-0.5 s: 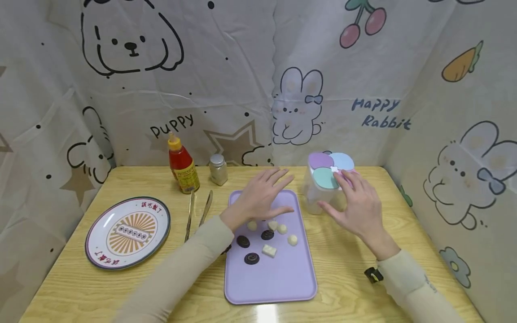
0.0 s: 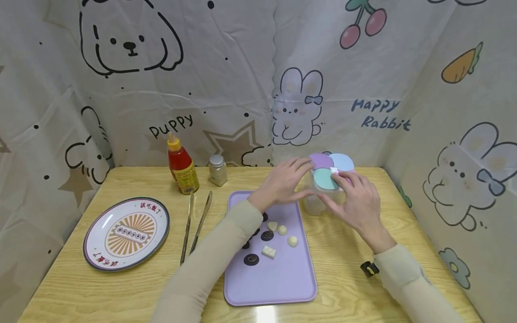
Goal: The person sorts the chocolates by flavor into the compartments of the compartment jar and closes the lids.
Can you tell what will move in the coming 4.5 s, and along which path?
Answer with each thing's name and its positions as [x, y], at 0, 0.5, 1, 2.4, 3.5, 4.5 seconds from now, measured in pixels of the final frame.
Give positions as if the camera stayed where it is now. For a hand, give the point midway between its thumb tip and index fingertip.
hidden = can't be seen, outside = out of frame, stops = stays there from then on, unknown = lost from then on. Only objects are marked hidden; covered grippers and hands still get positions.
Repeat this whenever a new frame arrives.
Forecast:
green jar lid: [325, 179] [326, 178] [326, 180] [336, 167] stops
left hand: [312, 178] [318, 180] [318, 183] [319, 182] [247, 197] [197, 229]
right hand: [324, 185] [325, 184] [327, 185] [345, 171] stops

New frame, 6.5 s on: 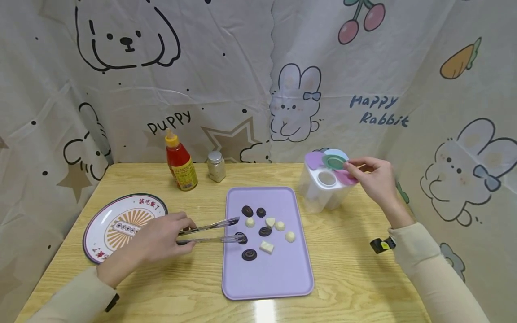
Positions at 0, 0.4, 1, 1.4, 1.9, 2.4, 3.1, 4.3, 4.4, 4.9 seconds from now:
metal tongs: [208, 233] [209, 236] [212, 237] [215, 237] [220, 235] [239, 218] [285, 178] [294, 176] [289, 178] [252, 201]
oval dark chocolate: [241, 238] [241, 238] [244, 236] [246, 236] [250, 234] [270, 217] [315, 177] [312, 204] stops
left hand: [196, 236] [201, 236] [204, 236] [207, 238] [211, 235] [229, 219] [270, 181] [281, 179] [276, 181] [242, 203]

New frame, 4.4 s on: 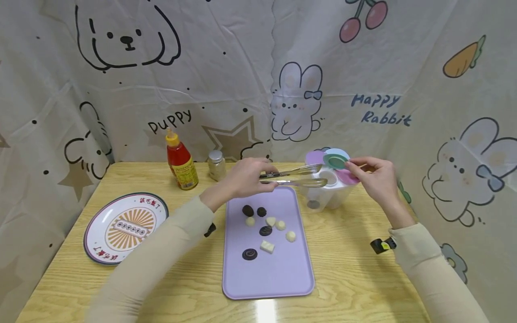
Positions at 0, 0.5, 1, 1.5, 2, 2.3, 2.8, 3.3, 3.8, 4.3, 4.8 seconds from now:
metal tongs: [289, 178] [253, 201] [228, 230] [221, 253] [220, 254] [221, 249] [241, 213] [285, 187] [298, 171] [303, 172] [302, 174]
oval dark chocolate: [250, 254] [250, 254] [250, 254] [250, 254] [250, 255] [250, 249] [270, 211] [312, 185] [323, 170] [329, 171] hidden
left hand: [277, 180] [242, 203] [218, 231] [212, 251] [211, 253] [211, 248] [230, 216] [269, 191] [284, 175] [290, 175] [287, 178]

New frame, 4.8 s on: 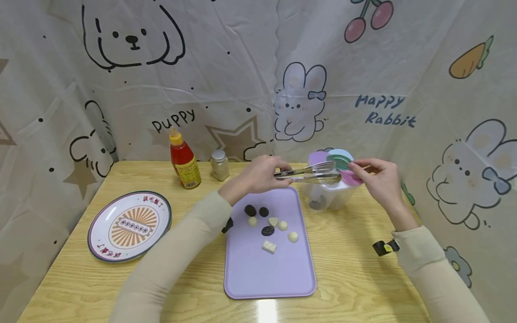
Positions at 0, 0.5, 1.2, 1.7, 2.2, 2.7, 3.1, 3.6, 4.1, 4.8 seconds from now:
metal tongs: [305, 174] [273, 189] [242, 220] [239, 228] [240, 229] [239, 225] [246, 212] [269, 191] [296, 171] [303, 174]
oval dark chocolate: [268, 231] [268, 231] [268, 231] [268, 231] [267, 230] [267, 227] [274, 211] [297, 190] [323, 171] hidden
left hand: [290, 178] [262, 192] [233, 222] [229, 230] [231, 230] [229, 227] [235, 213] [255, 194] [281, 174] [288, 175]

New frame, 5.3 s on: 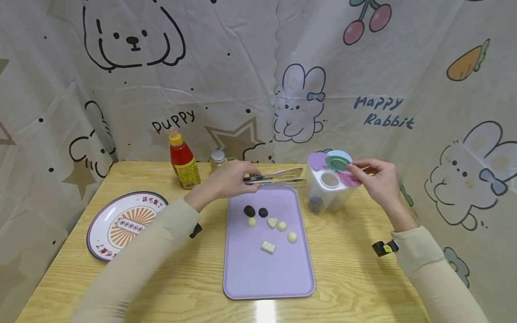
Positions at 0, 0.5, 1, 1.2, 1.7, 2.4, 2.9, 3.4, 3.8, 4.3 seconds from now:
metal tongs: [272, 179] [249, 198] [242, 206] [243, 206] [243, 206] [245, 203] [245, 203] [254, 194] [272, 184] [296, 174]
round dark chocolate: [263, 212] [263, 212] [263, 212] [263, 212] [263, 212] [264, 207] [265, 208] [277, 196] [297, 184] [323, 174]
left hand: [260, 182] [239, 199] [232, 206] [233, 206] [232, 206] [236, 202] [235, 203] [243, 196] [260, 186] [282, 174]

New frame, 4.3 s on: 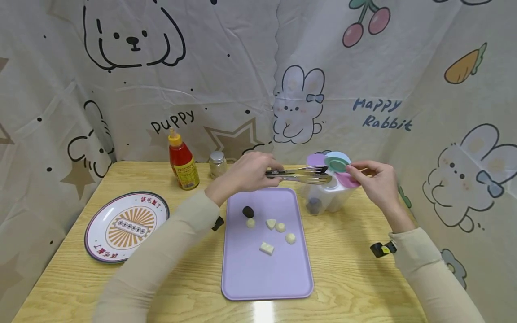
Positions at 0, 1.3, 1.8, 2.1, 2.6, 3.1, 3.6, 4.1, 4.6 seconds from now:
metal tongs: [295, 175] [263, 182] [232, 196] [223, 203] [224, 208] [224, 209] [228, 210] [233, 209] [239, 201]
oval dark chocolate: [248, 212] [248, 212] [248, 212] [248, 212] [248, 212] [248, 211] [254, 210] [256, 210] [263, 202]
left hand: [281, 175] [254, 185] [223, 197] [215, 204] [215, 210] [216, 211] [217, 211] [223, 210] [231, 203]

